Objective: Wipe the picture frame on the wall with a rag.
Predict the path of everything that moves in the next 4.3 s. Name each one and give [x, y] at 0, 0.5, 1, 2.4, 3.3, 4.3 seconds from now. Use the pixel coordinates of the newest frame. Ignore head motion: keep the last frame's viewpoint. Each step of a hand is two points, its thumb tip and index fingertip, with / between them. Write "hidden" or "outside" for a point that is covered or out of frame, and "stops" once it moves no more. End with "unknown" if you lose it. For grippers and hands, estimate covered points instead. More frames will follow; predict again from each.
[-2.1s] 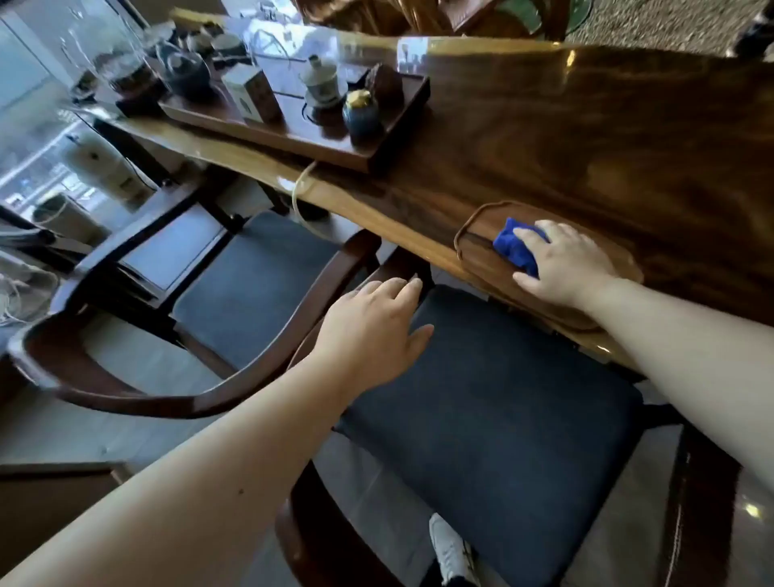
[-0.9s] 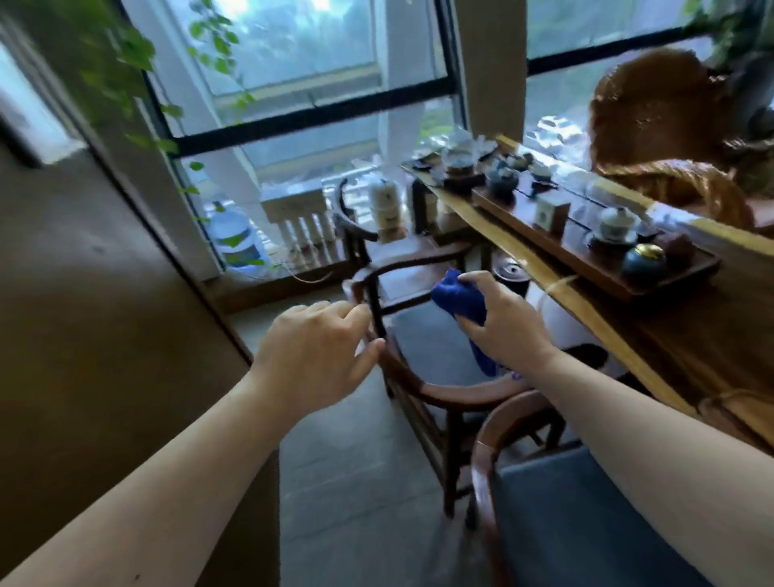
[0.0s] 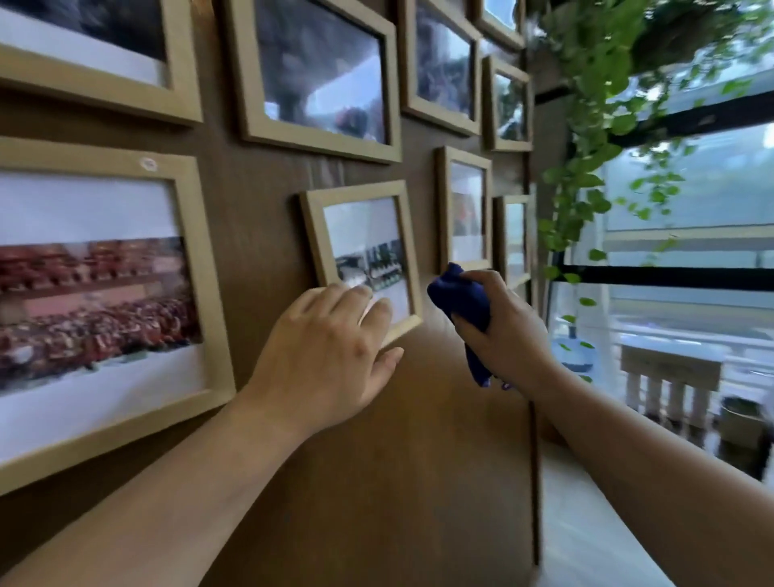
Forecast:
blue rag: [464, 307] [368, 245] [394, 230] [407, 316] [341, 72] [369, 78]
left hand: [397, 349]/[377, 308] [360, 280]/[329, 190] [346, 285]/[322, 186] [344, 285]/[322, 187] [286, 99]/outside [305, 117]/outside
right hand: [457, 316]/[463, 277] [361, 256]/[364, 216] [391, 239]/[391, 212] [411, 328]/[395, 311] [338, 79]/[332, 26] [368, 73]/[371, 40]

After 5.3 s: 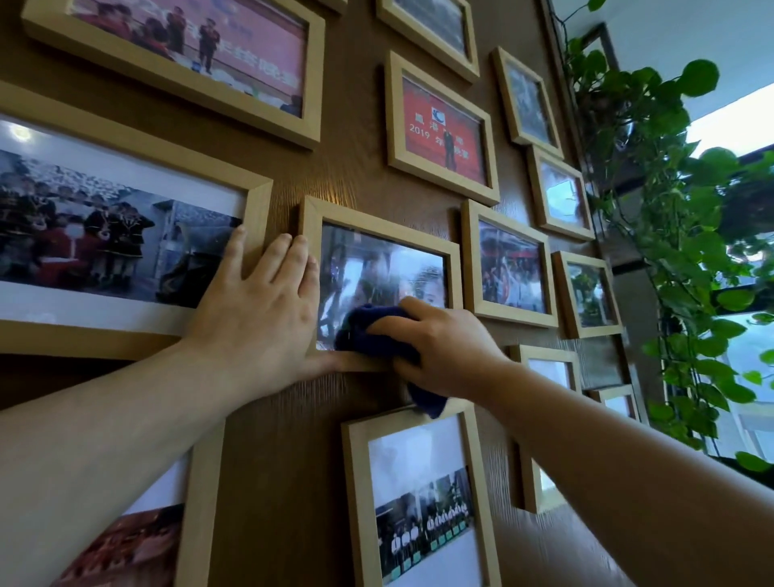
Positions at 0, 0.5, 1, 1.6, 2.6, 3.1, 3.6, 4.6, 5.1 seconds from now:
blue rag: [382, 339] [437, 329] [192, 226] [0, 161] [221, 255] outside [203, 303] outside [81, 518]
left hand: [366, 349]/[310, 247] [352, 351]/[311, 239] [70, 320]/[31, 175] outside outside outside outside outside outside
right hand: [392, 357]/[371, 321] [434, 334]/[421, 304] [191, 247]/[174, 188] [12, 178]/outside [224, 278]/[214, 240] outside [204, 325]/[199, 284] outside [56, 573]/[81, 488]

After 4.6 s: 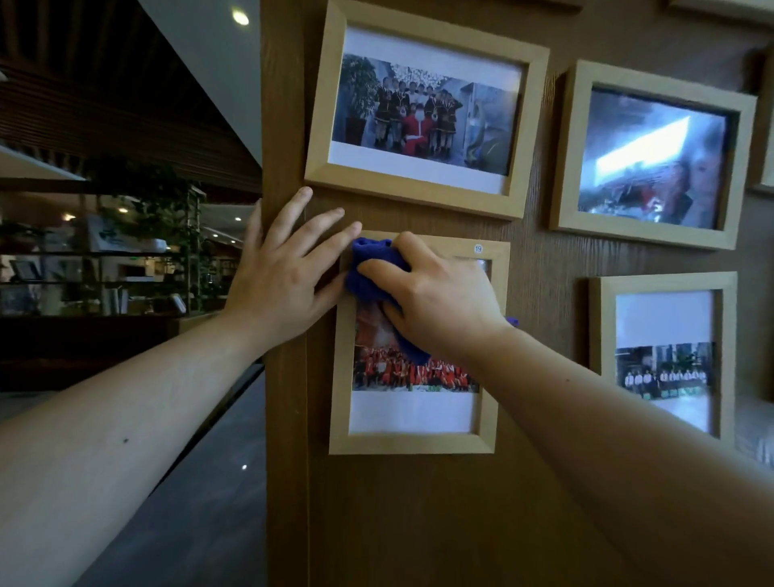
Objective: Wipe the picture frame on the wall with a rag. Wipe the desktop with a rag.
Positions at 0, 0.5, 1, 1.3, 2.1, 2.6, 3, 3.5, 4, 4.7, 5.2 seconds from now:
blue rag: [380, 278] [442, 295] [424, 334] [444, 374] [453, 421] [518, 448] outside hidden hidden hidden hidden
left hand: [349, 269]/[353, 222] [353, 268]/[354, 223] [352, 266]/[356, 223] [352, 265]/[355, 221] [352, 267]/[354, 224] [380, 373]/[401, 308] [634, 575]/[652, 481] outside unknown
right hand: [388, 289]/[378, 265] [434, 319]/[439, 280] [415, 361]/[417, 322] [439, 394]/[438, 356] [454, 452]/[444, 417] [521, 475]/[508, 398] outside unknown

